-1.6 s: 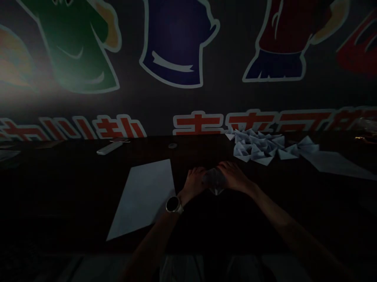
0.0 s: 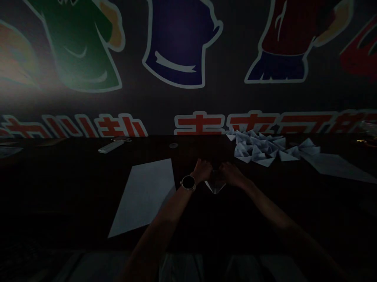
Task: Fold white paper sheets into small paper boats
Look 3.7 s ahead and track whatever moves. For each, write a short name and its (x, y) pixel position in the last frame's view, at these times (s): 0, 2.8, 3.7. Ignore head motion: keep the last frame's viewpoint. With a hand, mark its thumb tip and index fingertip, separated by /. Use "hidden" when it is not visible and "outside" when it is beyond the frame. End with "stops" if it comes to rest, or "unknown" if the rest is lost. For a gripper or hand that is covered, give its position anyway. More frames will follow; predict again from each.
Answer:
left hand: (209, 174)/(210, 175) (212, 179)/(213, 179) (210, 188)/(216, 187)

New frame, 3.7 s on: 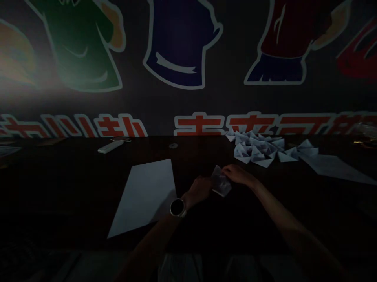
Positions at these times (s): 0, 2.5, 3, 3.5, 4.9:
small white paper boat: (221, 182) (218, 185) (218, 185) (221, 185) (218, 169)
left hand: (210, 188)/(216, 187) (210, 178)/(210, 181) (210, 180)/(211, 184) unknown

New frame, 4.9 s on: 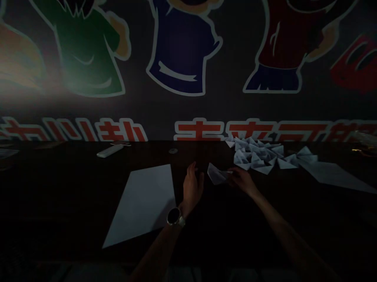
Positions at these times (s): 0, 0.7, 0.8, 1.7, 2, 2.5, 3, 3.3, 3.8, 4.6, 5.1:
small white paper boat: (218, 175) (230, 156) stops
white paper sheet: (145, 202) (144, 200) (148, 199) (155, 198) (197, 200) (225, 224) (227, 210) (223, 202) (221, 201) (228, 185) (237, 193)
left hand: (202, 174)/(197, 163) (157, 219)/(159, 203) (162, 221)/(163, 204) (173, 197)/(171, 196) (224, 230)/(225, 223) (204, 279)/(213, 250) (196, 214)/(194, 209) (198, 197)/(195, 192) (200, 198)/(196, 184) (204, 173)/(205, 176) (202, 172)/(202, 180)
right hand: (227, 173)/(228, 171) (235, 166)/(236, 161) (234, 169)/(234, 165) (229, 169)/(228, 168) (226, 215)/(216, 197) (263, 244)/(255, 242) (253, 209)/(249, 213) (244, 196)/(244, 202) (243, 197)/(246, 197) (248, 177)/(247, 178) (263, 188)/(263, 190)

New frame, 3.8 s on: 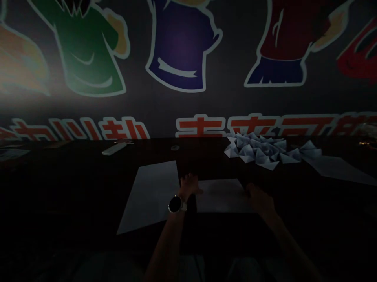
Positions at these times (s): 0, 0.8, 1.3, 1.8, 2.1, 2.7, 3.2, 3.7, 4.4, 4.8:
white paper sheet: (222, 196) (228, 179) (236, 186) stops
left hand: (202, 193)/(198, 180) (205, 168)/(206, 171) (203, 168)/(203, 175) (202, 167)/(201, 178) stops
right hand: (244, 192)/(247, 192) (248, 172)/(247, 173) (263, 182)/(264, 184) (261, 181)/(262, 186) (260, 180)/(261, 185) (266, 175)/(266, 174) stops

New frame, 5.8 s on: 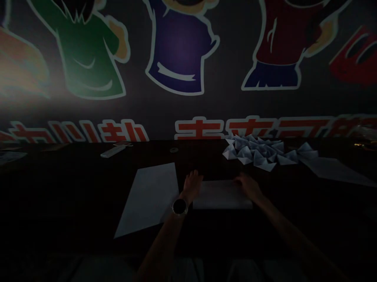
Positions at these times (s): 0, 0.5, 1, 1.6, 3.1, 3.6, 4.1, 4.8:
white paper sheet: (220, 194) (218, 197) (220, 197) (220, 196) (219, 199) (213, 213) (225, 219) (221, 213)
left hand: (198, 183)/(201, 178) (214, 197)/(206, 187) (216, 197)/(206, 186) (218, 197)/(210, 186) (208, 258)/(202, 222) (226, 268)/(231, 262) (207, 232)/(215, 226) (201, 208)/(199, 202)
right hand: (235, 182)/(234, 184) (227, 195)/(225, 194) (234, 234)/(236, 210) (229, 233)/(232, 209) (237, 239)/(239, 213) (233, 262)/(223, 234) (256, 231)/(248, 229) (239, 205)/(238, 204)

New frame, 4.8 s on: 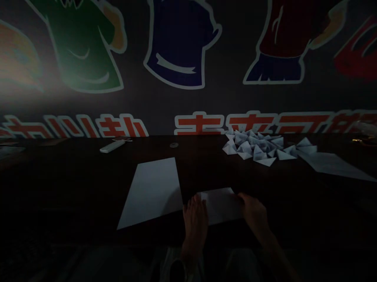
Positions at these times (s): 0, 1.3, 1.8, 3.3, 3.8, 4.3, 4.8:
right hand: (239, 198)/(237, 197) (233, 193)/(237, 197) (233, 196)/(240, 202) (241, 248)/(243, 219) (243, 247)/(243, 218) (236, 237)/(240, 213) (240, 207)/(238, 204)

